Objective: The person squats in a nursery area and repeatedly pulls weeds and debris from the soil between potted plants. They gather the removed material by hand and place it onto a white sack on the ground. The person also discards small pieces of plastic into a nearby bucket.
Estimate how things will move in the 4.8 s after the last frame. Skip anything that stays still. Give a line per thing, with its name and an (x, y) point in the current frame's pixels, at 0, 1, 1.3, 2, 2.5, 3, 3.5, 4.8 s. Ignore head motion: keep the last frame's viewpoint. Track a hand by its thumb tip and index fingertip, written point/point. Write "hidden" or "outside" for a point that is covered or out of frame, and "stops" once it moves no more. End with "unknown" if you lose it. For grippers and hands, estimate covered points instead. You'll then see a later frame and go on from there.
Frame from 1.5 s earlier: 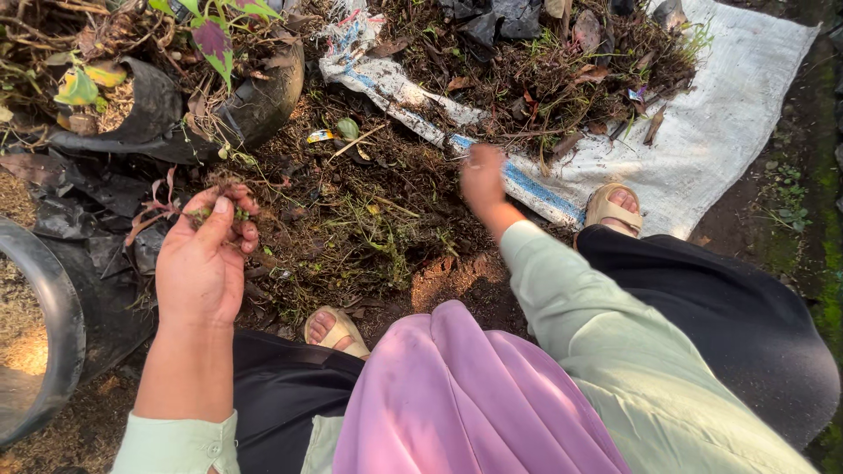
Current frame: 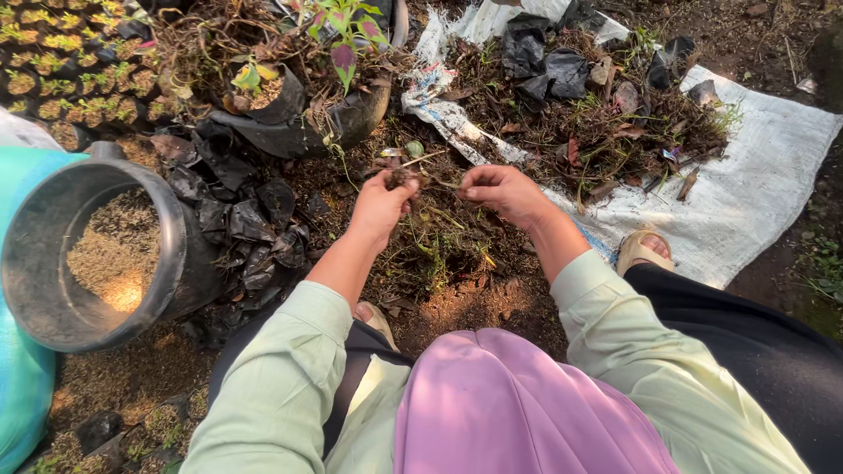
clump of green weeds: (441, 244) (441, 244) (441, 244) (441, 244) (441, 244) (428, 220) (403, 155) (451, 208)
small clump of roots and soil: (403, 178) (395, 195) (418, 203) (611, 109) hidden hidden hidden hidden
left hand: (415, 183)/(414, 182) (410, 209)/(411, 205) (428, 219)/(425, 222) (334, 243)/(332, 230) (233, 343)/(223, 295) (381, 241)/(375, 211) (441, 178)/(420, 152) (418, 182)/(416, 182)
right hand: (469, 193)/(466, 186) (448, 186)/(446, 173) (427, 206)/(426, 192) (603, 119)/(608, 104) (434, 249)/(459, 208) (465, 231)/(457, 198) (470, 155)/(469, 115) (498, 208)/(502, 172)

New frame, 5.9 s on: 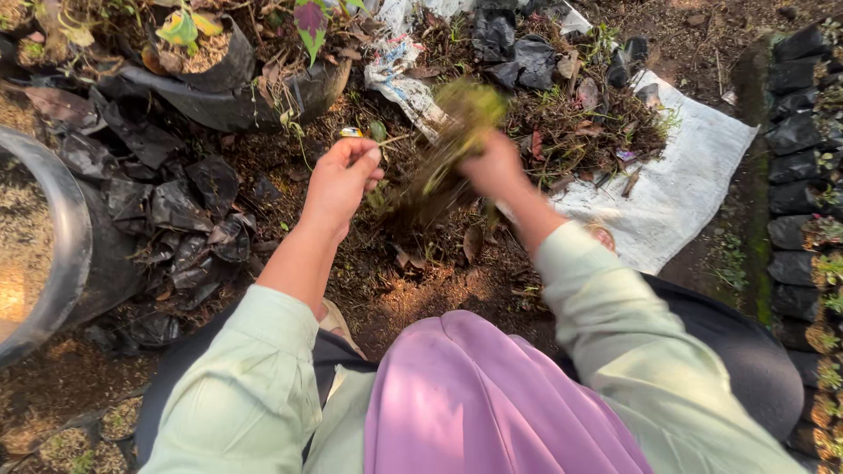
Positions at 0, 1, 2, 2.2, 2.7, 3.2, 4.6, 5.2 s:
clump of green weeds: (454, 138) (613, 146) (605, 158) stops
left hand: (377, 153)/(379, 152) (375, 195)/(369, 185) (353, 179)/(356, 173) (326, 169)/(331, 163) (311, 199)/(317, 192) (359, 193)/(361, 189) (377, 176)/(374, 173) (356, 182)/(359, 175)
right hand: (459, 164)/(458, 144) (600, 141)/(602, 127) (394, 199)/(391, 198) (265, 303)/(271, 296) (498, 156)/(494, 144) (563, 138)/(560, 123) (434, 171)/(434, 138) (390, 198)/(379, 139)

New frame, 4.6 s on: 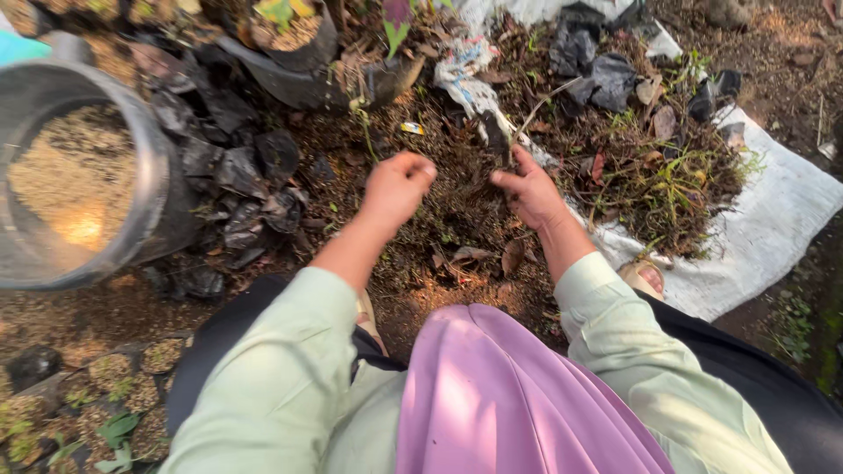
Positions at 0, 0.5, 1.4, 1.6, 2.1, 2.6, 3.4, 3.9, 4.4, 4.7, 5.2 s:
stem with a pale green leaf: hidden (428, 128) (387, 146) (395, 141) (450, 148) (449, 149) (460, 161) outside hidden hidden hidden
handful of dry twigs and weeds: hidden hidden hidden hidden hidden hidden hidden hidden hidden (445, 247) (483, 229)
left hand: (435, 171)/(432, 168) (413, 174)/(416, 168) (412, 161)/(416, 155) (419, 160)/(422, 151) (454, 177)/(450, 169) (456, 166)/(458, 163) (448, 174)/(448, 179) outside (364, 79)/(355, 75) (400, 80)/(394, 70) (441, 162)/(436, 158)
right hand: (491, 176)/(497, 142) (444, 195)/(443, 135) (473, 160)/(469, 140) (482, 149)/(476, 133) (470, 180)/(461, 161) (487, 175)/(487, 175) (477, 216)/(476, 215) (475, 211)/(480, 198) (452, 129)/(457, 129) (433, 251)/(435, 207) (508, 237)/(495, 222)

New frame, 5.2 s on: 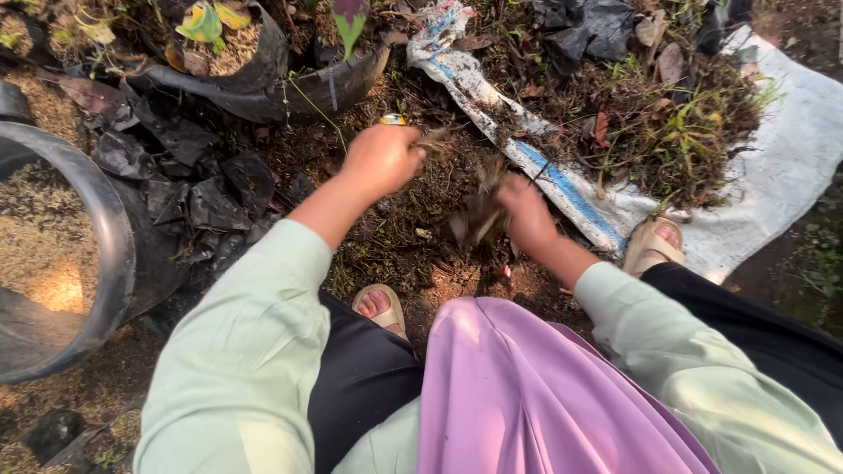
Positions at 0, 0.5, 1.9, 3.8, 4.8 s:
handful of dry twigs and weeds: (482, 208) (772, 10) hidden hidden hidden
black plastic scrap: hidden hidden (477, 198) (660, 91) (661, 87)
left hand: (426, 150)/(420, 146) (505, 151)/(509, 104) (260, 237)/(266, 216) (453, 155)/(438, 137) (299, 181)/(293, 176)
right hand: (510, 213)/(493, 199) (726, 87)/(748, 34) (374, 258)/(336, 248) (668, 126)/(681, 101) (391, 224)/(371, 211)

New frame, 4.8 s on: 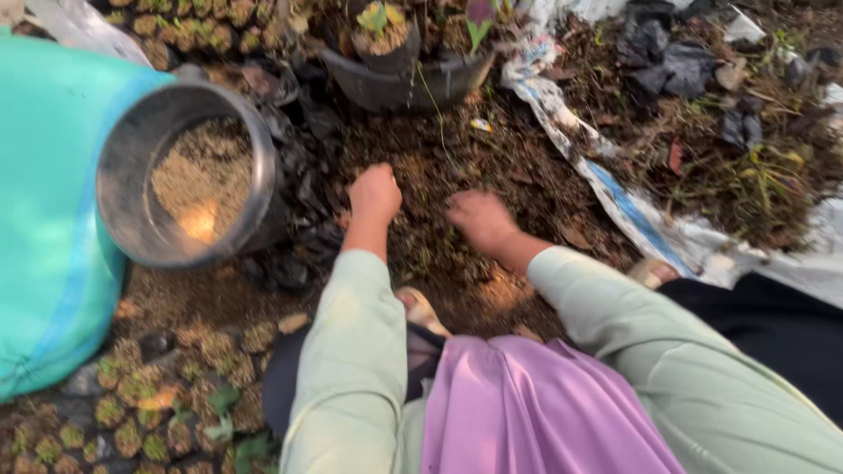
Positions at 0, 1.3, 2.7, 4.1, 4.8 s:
crumpled black polybag: hidden hidden hidden (510, 161) (487, 167)
left hand: (394, 173)/(389, 169) (452, 194)/(448, 189) (481, 174)/(482, 162) (425, 144)/(429, 149) (426, 158)/(428, 162)
right hand: (464, 224)/(448, 210) (485, 172)/(478, 162) (654, 136)/(656, 127) (524, 166)/(521, 157) (492, 158)/(490, 151)

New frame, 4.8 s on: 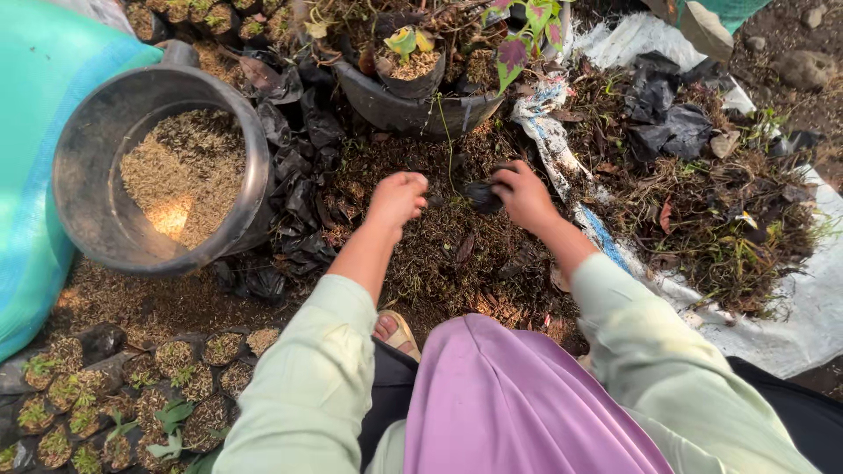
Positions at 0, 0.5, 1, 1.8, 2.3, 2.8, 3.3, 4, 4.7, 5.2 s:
crumpled grey-black polybag: (453, 196) (454, 200) (414, 195) (188, 230) stops
crumpled black polybag: (483, 194) (509, 196) (487, 235) (459, 231) (244, 111) (167, 146) stops
dirty black plastic piece: hidden hidden hidden hidden hidden hidden hidden (323, 120) (215, 222) (215, 222)
tuft of thin weeds and soil: hidden hidden hidden hidden hidden hidden (429, 258) (429, 258) (429, 258) (444, 248)
left hand: (425, 178)/(426, 181) (440, 162)/(453, 176) (403, 160)/(404, 164) (415, 193)/(405, 169) (258, 121)/(238, 108) (395, 187)/(394, 164) (416, 179)/(407, 160) (300, 123)/(313, 131) (292, 188)/(279, 175) (357, 198)/(356, 190)
right hand: (491, 188)/(490, 180) (514, 202)/(517, 195) (488, 231)/(488, 217) (464, 217)/(464, 213) (467, 244)/(468, 241) (429, 198)/(408, 167) (458, 218)/(448, 207) (451, 287)/(420, 264) (492, 250)/(470, 236) (444, 273)/(419, 250)

